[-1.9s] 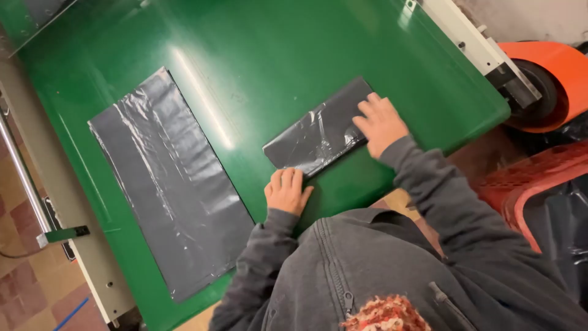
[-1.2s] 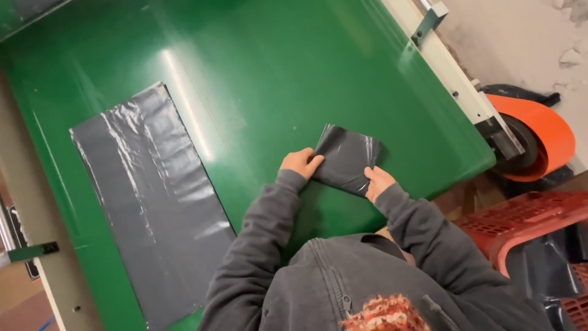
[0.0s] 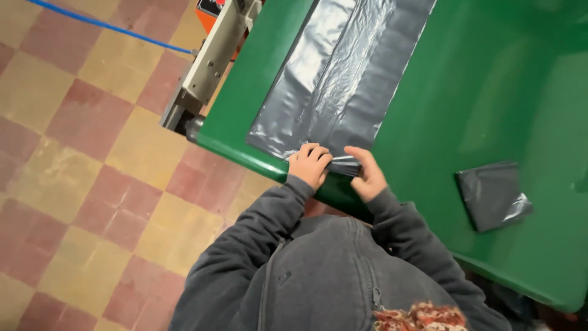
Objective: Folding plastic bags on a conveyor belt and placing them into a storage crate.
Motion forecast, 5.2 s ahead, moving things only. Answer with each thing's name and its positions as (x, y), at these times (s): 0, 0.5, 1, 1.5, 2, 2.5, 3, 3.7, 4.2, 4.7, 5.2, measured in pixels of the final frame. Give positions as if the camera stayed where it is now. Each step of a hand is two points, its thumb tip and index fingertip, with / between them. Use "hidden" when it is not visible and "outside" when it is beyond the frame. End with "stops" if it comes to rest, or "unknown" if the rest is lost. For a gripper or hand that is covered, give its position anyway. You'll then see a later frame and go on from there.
dark gray plastic bag: (345, 69) (382, 67) (368, 36) (370, 22) (368, 39) (385, 96) (396, 106) (493, 158) (485, 165) outside outside
left hand: (329, 172)/(332, 155) (308, 118)/(307, 110) outside (361, 6)/(364, 18) (334, 28)/(316, 11) (368, 95)/(364, 101) (392, 89)/(387, 78) (490, 143)/(476, 130) (486, 155)/(490, 143) outside outside
right hand: (353, 181)/(352, 147) (419, 160)/(420, 154) (420, 14)/(428, 3) (408, 14)/(416, 5) (397, 87)/(395, 73) (368, 135)/(359, 120) (396, 127)/(391, 127) (513, 167)/(534, 168) (518, 176)/(564, 167) outside outside

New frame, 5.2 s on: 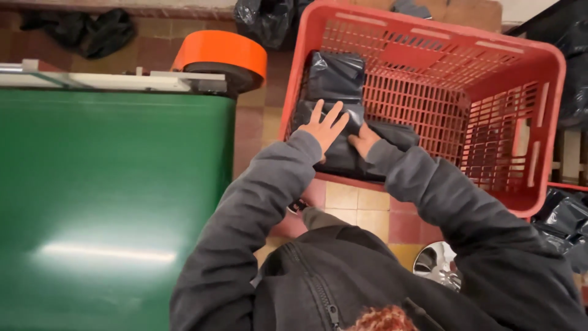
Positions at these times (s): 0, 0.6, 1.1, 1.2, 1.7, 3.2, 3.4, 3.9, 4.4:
dark gray plastic bag: (338, 138) (258, 146) (258, 146) (258, 146) (258, 146) hidden hidden hidden hidden
dark gray plastic bag: hidden outside outside outside outside outside outside outside (89, 181)
left hand: (321, 157)/(348, 114) (335, 161)/(337, 129) (166, 237)/(121, 227) (161, 237)/(114, 226) (140, 232)/(95, 233) outside (6, 242)/(23, 200) (68, 249)/(30, 252) (80, 202)/(100, 198)
right hand: (350, 137)/(351, 115) (310, 141)/(322, 127) (139, 129)/(129, 94) (147, 128)/(139, 88) (114, 131)/(99, 100) outside outside (75, 152)/(55, 154) (145, 190)/(131, 189)

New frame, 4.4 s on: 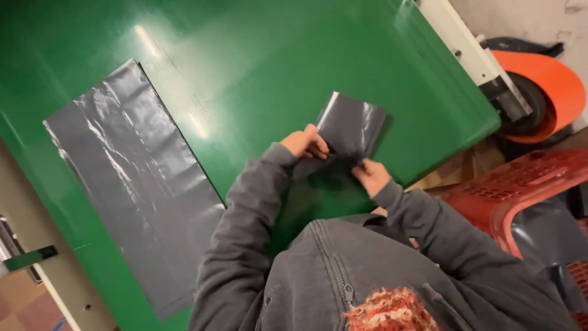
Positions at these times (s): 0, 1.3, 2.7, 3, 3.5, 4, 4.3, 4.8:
dark gray plastic bag: (136, 188) (121, 192) (187, 174) (181, 176) (167, 214) (211, 220) (226, 200) (309, 179)
left hand: (319, 142)/(324, 150) (192, 287)/(164, 279) (93, 175)/(77, 173) (94, 191)/(134, 179) (132, 273)/(92, 257) (185, 244)/(192, 241) (188, 205)/(184, 208) (279, 184)/(266, 183)
right hand: (354, 171)/(345, 162) (187, 249)/(170, 239) (183, 129)/(183, 112) (163, 140)/(160, 132) (198, 211)/(185, 209) (222, 267)/(195, 266) (238, 213)/(232, 213) (321, 183)/(334, 165)

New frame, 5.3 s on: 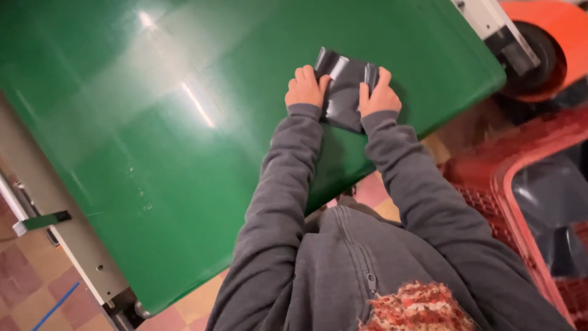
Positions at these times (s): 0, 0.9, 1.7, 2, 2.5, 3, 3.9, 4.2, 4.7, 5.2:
dark gray plastic bag: (345, 90) outside (484, 234) (564, 270) (564, 270) hidden hidden hidden hidden hidden
dark gray plastic bag: hidden hidden (271, 138) (271, 138) (307, 149) (296, 171) (275, 105) (257, 102) (278, 122) (290, 142)
left hand: (328, 76)/(309, 74) (428, 234)/(437, 224) (382, 238)/(390, 225) (361, 242)/(361, 225) (335, 222)/(336, 203) (319, 246)/(322, 234) (220, 95)/(199, 88) (223, 105)/(252, 98) (231, 146)/(234, 138) (291, 187)/(288, 181)
right hand: (362, 84)/(380, 69) outside (519, 256)/(524, 253) (472, 238)/(484, 225) (395, 148)/(425, 130) (415, 170)/(412, 151) (286, 55)/(287, 28) (276, 50)/(271, 41) (341, 109)/(331, 107) (300, 183)/(281, 172)

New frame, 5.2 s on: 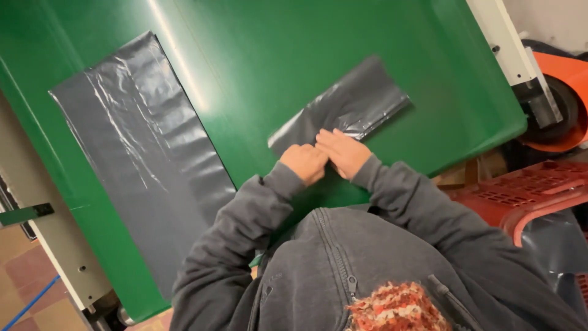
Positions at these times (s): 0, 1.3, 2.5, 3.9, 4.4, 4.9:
dark gray plastic bag: (342, 112) (342, 132) stops
dark gray plastic bag: (147, 161) (170, 173) (217, 149) (196, 173) (211, 176) (252, 162)
left hand: (322, 167)/(320, 161) (230, 271)/(194, 243) (109, 158)/(102, 155) (157, 240)/(135, 224) (186, 236)/(186, 235) (213, 165)/(210, 166)
right hand: (336, 162)/(320, 145) (259, 225)/(243, 210) (234, 122)/(228, 106) (229, 175)/(219, 172) (219, 226)/(190, 214) (264, 178)/(259, 171)

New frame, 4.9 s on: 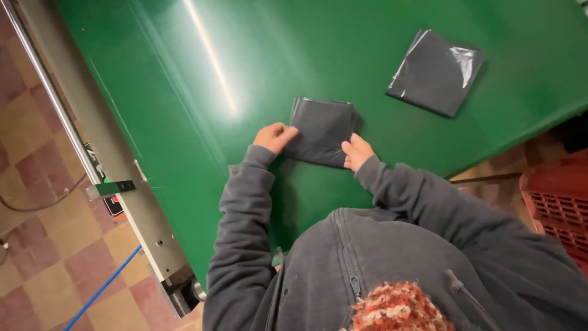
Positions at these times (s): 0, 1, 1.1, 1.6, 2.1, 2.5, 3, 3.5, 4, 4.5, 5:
dark gray plastic bag: (321, 132) (406, 95) (404, 95) (579, 173) (580, 231) outside outside outside outside hidden hidden
dark gray plastic bag: hidden hidden hidden hidden hidden (419, 65) (419, 65) (410, 66) (424, 80) (393, 68) (394, 48)
left hand: (294, 130)/(288, 134) (400, 82)/(381, 72) (398, 84)/(384, 75) outside (576, 243)/outside outside (442, 183)/(441, 148) (417, 164)/(410, 134) (399, 167)/(403, 157) (329, 64)/(323, 65) (377, 63)/(368, 57)
right hand: (342, 142)/(336, 136) (427, 90)/(453, 69) (428, 91)/(460, 61) outside outside outside (496, 121)/(511, 103) (470, 103)/(495, 89) (535, 84)/(527, 78) outside/(424, 15) (398, 12)/outside

